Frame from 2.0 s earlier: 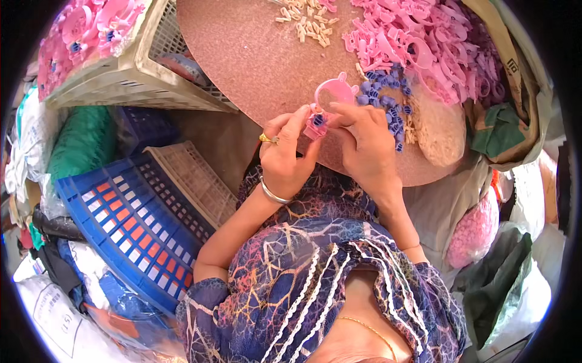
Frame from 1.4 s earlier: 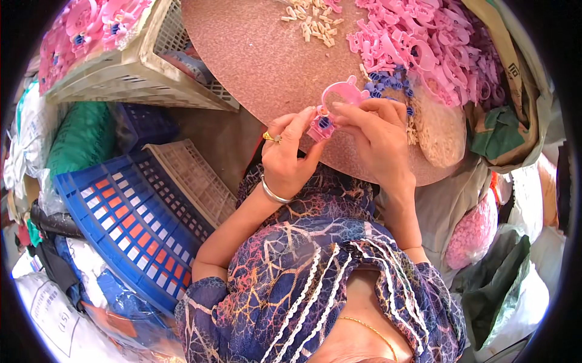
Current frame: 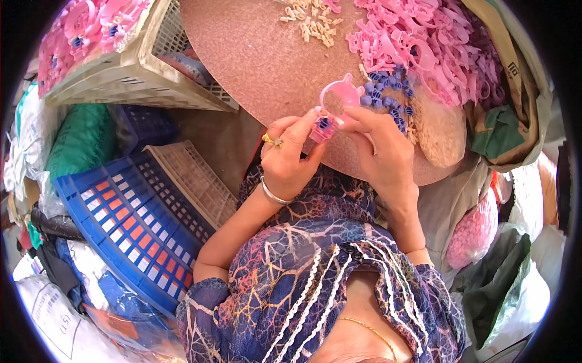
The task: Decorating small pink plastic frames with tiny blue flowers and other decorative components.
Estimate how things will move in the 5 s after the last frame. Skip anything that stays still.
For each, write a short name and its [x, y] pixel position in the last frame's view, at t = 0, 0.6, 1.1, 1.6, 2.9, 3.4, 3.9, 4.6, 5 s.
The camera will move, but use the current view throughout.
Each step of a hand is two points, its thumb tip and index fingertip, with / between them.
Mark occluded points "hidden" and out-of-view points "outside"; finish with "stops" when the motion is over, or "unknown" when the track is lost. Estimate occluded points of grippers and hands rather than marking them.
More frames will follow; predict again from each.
pink bear-shaped plastic frame: [335, 107] [334, 112] [333, 109] [335, 109] [339, 110] [340, 113] [340, 121] [334, 121] [319, 138]
left hand: [319, 134]/[316, 110] [319, 137]/[320, 115] [319, 134]/[315, 115] [317, 132]/[315, 116] [321, 137]/[317, 119] [322, 140]/[316, 124] [328, 150]/[314, 125] [310, 141]/[318, 133] [300, 154]/[301, 134]
right hand: [359, 132]/[352, 105] [355, 131]/[337, 97] [348, 124]/[341, 96] [343, 131]/[350, 98] [340, 135]/[340, 121] [338, 140]/[343, 119] [338, 142]/[368, 110] [352, 109]/[358, 92] [339, 132]/[351, 103]

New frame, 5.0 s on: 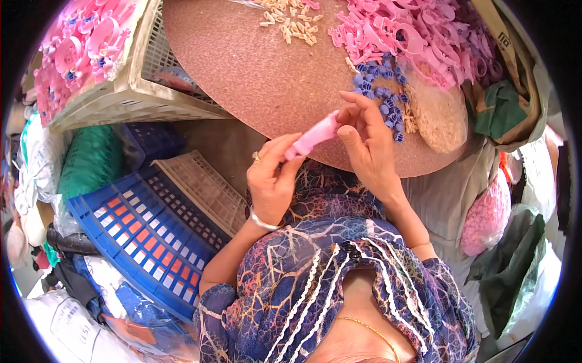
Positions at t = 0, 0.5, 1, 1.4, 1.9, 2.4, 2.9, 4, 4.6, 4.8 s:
pink bear-shaped plastic frame: [314, 137] [298, 144] [298, 146] [297, 146] [300, 146] [300, 136] [298, 133] [311, 118] stops
small pink plastic arm piece: hidden hidden hidden hidden hidden hidden hidden [346, 106] [331, 131] [331, 128]
left hand: [298, 155]/[296, 135] [283, 162]/[293, 148] [284, 164]/[290, 150] [284, 160]/[287, 151] [291, 159]/[292, 152] [309, 160]/[288, 135] [302, 146]/[289, 126] [310, 137]/[299, 116] stops
right hand: [332, 129]/[342, 99] [298, 128]/[304, 99] [297, 133]/[300, 110] [295, 130]/[296, 115] [301, 130]/[300, 120] [302, 129]/[299, 112] [303, 120]/[298, 105] [352, 112]/[347, 101] [332, 136]/[326, 118] [334, 128]/[326, 103]

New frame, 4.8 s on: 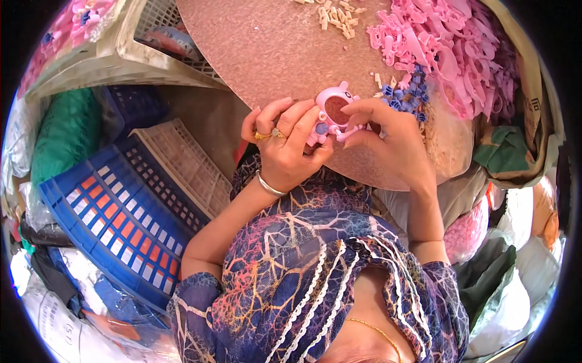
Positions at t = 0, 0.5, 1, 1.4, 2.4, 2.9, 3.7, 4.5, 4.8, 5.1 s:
pink bear-shaped plastic frame: [330, 113] [327, 114] [322, 116] [324, 112] [328, 111] [329, 112] [332, 115] [308, 127] [319, 109] [332, 98]
small pink plastic arm piece: [347, 132] [340, 128] [333, 125] [334, 119] [338, 125] [344, 126] [350, 124] hidden hidden hidden
small pink plastic arm piece: hidden hidden hidden hidden [343, 107] [330, 113] hidden hidden hidden hidden
left hand: [323, 134]/[318, 110] [322, 133]/[320, 109] [313, 136]/[310, 112] [314, 131]/[313, 108] [321, 131]/[318, 108] [324, 130]/[321, 107] [328, 132]/[322, 108] [318, 125]/[309, 111] [316, 127]/[313, 98] [322, 119]/[330, 84]
right hand: [350, 132]/[349, 105] [343, 123]/[344, 100] [395, 64]/[406, 60] [382, 70]/[382, 61] [342, 112]/[339, 95] [338, 117]/[337, 106] [330, 108]/[334, 104] [289, 63]/[273, 31] [338, 53]/[328, 28] [379, 52]/[380, 37]

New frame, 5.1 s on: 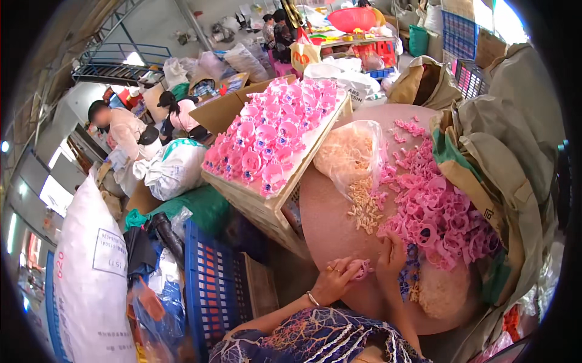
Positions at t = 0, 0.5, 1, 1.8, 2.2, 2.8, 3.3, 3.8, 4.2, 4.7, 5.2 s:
pink bear-shaped plastic frame: [361, 270] [337, 241] [331, 183] hidden hidden hidden hidden hidden hidden hidden hidden
pink bear-shaped plastic frame: hidden hidden hidden hidden hidden hidden [344, 257] [354, 250] [354, 248] [354, 250] [358, 253]
left hand: [355, 282]/[359, 260] [339, 246]/[336, 237] [315, 173]/[336, 179] [314, 84]/[304, 83] [314, 59]/[305, 58] [337, 271]/[347, 255] [341, 274]/[337, 242] [349, 266]/[344, 242] [350, 267]/[344, 244] stops
right hand: [388, 240]/[387, 231] [391, 237]/[392, 228] [377, 245]/[374, 240] [361, 268]/[357, 253] [360, 266]/[355, 253] [427, 250]/[426, 231] [358, 269]/[354, 260] [394, 244]/[390, 228] [392, 252]/[390, 231] [401, 261]/[404, 251] [386, 278]/[389, 267]

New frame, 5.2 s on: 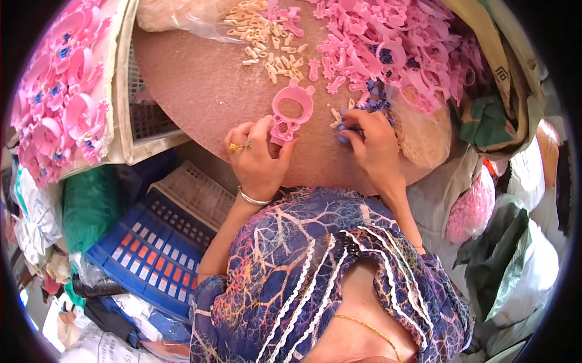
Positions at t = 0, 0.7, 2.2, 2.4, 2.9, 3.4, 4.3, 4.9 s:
tiny blue plastic flower: hidden [342, 126] [289, 132] stops
tiny beige plastic peg: hidden hidden hidden hidden hidden hidden [301, 73] [286, 117]
left hand: [291, 139]/[269, 116] [291, 140]/[267, 118] [293, 143]/[281, 122] [293, 141]/[279, 121] [293, 141]/[279, 121] [292, 140]/[274, 118] stops
right hand: [347, 132]/[347, 117] [344, 133]/[348, 112] [298, 128]/[291, 108] [299, 136]/[291, 112] [298, 133]/[287, 117] [362, 86]/[349, 69] [307, 82]/[306, 70] [306, 119]/[296, 113]

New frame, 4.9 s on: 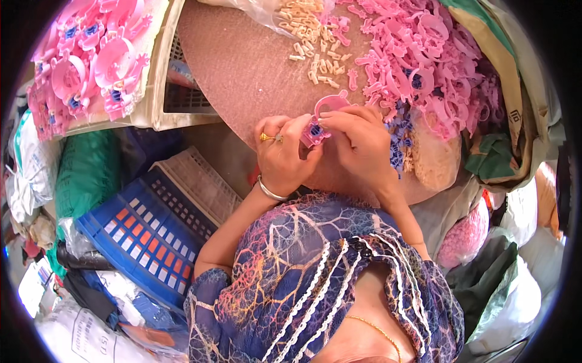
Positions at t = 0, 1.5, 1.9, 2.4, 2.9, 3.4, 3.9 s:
pink bear-shaped plastic frame: [325, 116] [315, 124] [320, 125] [317, 115] [322, 117] stops
tiny beige plastic peg: [317, 119] [307, 128] [312, 124] [304, 119] [308, 120] stops
tiny beige plastic peg: hidden hidden hidden hidden [339, 129] [326, 134] [327, 132]
left hand: [316, 141]/[309, 116] [315, 146]/[299, 135] [315, 146]/[302, 134] [313, 140]/[298, 123] [315, 142]/[304, 123] [319, 144]/[310, 129] [317, 146]/[309, 128]
right hand: [335, 124]/[328, 117] [319, 132]/[309, 113] [325, 132]/[316, 113] [371, 138]/[374, 125] [344, 136]/[344, 123] [325, 142]/[329, 122] [327, 143]/[331, 113]

